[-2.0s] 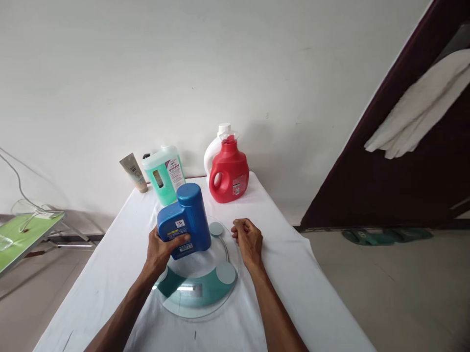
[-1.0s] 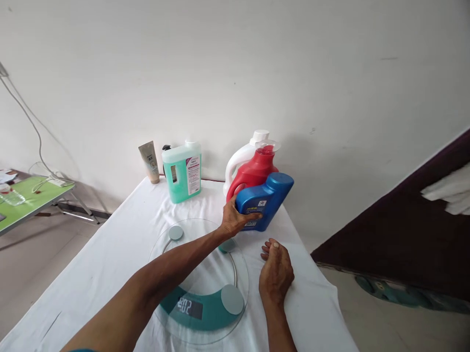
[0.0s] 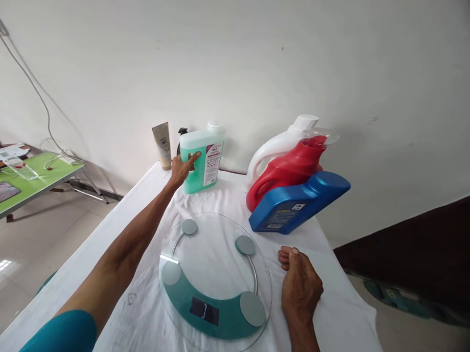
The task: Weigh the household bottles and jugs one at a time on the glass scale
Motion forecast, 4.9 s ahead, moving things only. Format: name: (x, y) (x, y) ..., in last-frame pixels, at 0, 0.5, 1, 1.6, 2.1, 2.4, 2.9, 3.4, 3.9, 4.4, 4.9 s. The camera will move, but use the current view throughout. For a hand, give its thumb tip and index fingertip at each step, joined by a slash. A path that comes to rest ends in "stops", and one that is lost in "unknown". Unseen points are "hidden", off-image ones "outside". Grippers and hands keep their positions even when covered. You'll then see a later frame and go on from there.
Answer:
beige squeeze tube: (162, 146) (162, 146) (151, 146) (137, 146) (194, 221) (213, 236) (215, 246) stops
right hand: (293, 248)/(279, 251) (291, 249)/(280, 252) (291, 248)/(277, 252) (289, 248)/(276, 249) (287, 253)/(274, 256) (285, 252)/(273, 257) (281, 249)/(270, 256) (273, 249)/(266, 257) stops

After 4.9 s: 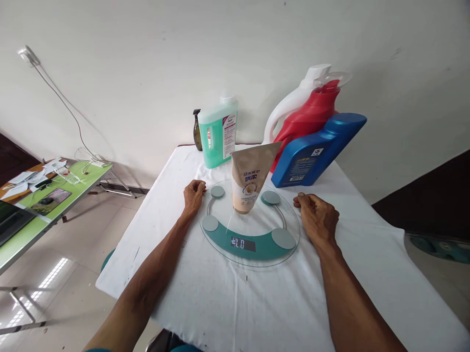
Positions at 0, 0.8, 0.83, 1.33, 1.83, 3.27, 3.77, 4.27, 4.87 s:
beige squeeze tube: (250, 177) (250, 177) (250, 177) (251, 180) (254, 124) (258, 122) stops
dark olive pump bottle: (197, 133) (197, 133) (197, 133) (197, 133) (197, 133) (198, 130) (202, 132) (176, 151) (234, 181)
left hand: (204, 182)/(205, 186) (219, 181)/(214, 173) (226, 185)/(219, 173) (261, 207)/(252, 199) (263, 145)/(257, 142) (195, 131)/(196, 137) (210, 136)/(203, 135) (184, 148)/(176, 147) (249, 189)/(238, 178)
right hand: (300, 195)/(293, 204) (299, 195)/(296, 206) (300, 195)/(296, 206) (306, 194)/(299, 208) (306, 194)/(302, 209) unknown

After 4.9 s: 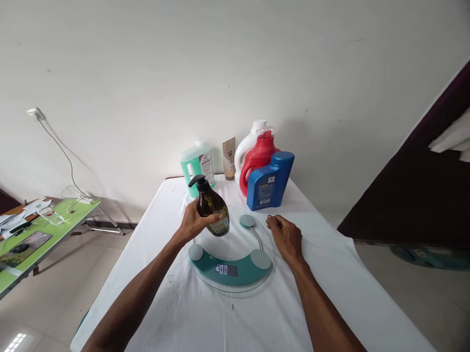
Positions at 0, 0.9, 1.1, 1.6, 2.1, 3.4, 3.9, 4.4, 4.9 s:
dark olive pump bottle: (212, 209) (222, 213) stops
left hand: (222, 215)/(214, 206) (177, 202)/(183, 208) (178, 205)/(182, 211) (185, 208)/(185, 213) (186, 211)/(186, 212) (187, 212)/(187, 213) (187, 212)/(187, 214) (187, 211)/(186, 214) (237, 234)/(216, 204)

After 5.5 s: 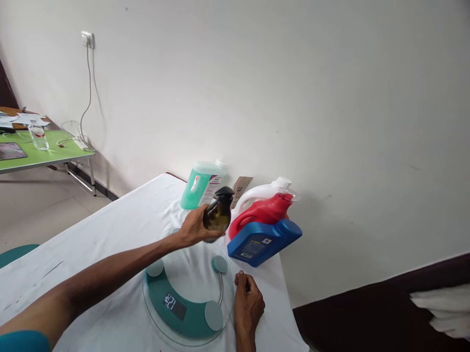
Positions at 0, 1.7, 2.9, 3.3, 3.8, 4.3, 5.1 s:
translucent jug of green liquid: (203, 185) (199, 182) (211, 229) (206, 228) (210, 227) stops
dark olive pump bottle: (217, 214) (236, 189) stops
left hand: (223, 234)/(213, 218) (203, 172)/(192, 178) (210, 226)/(184, 225) (196, 221)/(183, 223) (171, 209)/(164, 221) (171, 212)/(165, 221) (171, 216)/(164, 221)

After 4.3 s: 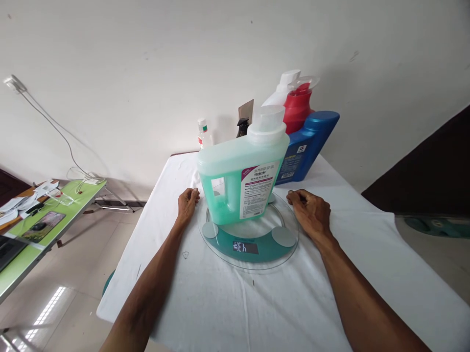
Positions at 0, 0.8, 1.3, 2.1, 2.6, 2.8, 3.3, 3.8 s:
translucent jug of green liquid: (242, 176) (242, 176) (242, 176) (242, 176) (234, 180) (231, 179) (267, 166) (339, 159)
left hand: (197, 188)/(197, 198) (199, 191)/(197, 199) (199, 192)/(197, 199) (192, 193)/(192, 202) (211, 175)/(214, 188) (225, 172)/(213, 188) (287, 149)/(255, 176) (385, 127)/(343, 139)
right hand: (290, 193)/(288, 202) (289, 194)/(289, 202) (290, 196)/(289, 205) (318, 211)/(317, 215) (312, 225)/(307, 239) (314, 222)/(307, 236) (383, 217)/(346, 231) (405, 227)/(379, 241)

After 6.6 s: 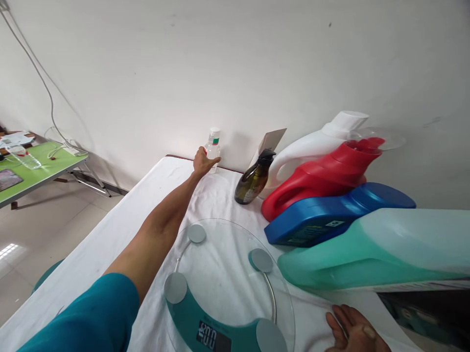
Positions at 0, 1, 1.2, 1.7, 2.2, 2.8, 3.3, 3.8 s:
small clear bottle with white cap: (213, 150) (225, 251) (222, 253) (225, 256) stops
left hand: (219, 159)/(208, 153) (242, 288)/(224, 249) (239, 288)/(221, 250) (185, 240)/(187, 224) (170, 226)/(173, 227) (172, 227)/(173, 227) (174, 229)/(173, 228) (174, 231)/(174, 229)
right hand: (343, 307)/(334, 287) (352, 320)/(323, 295) (351, 320)/(317, 295) (343, 313)/(290, 299) (321, 307)/(281, 297) (322, 310)/(282, 301) stops

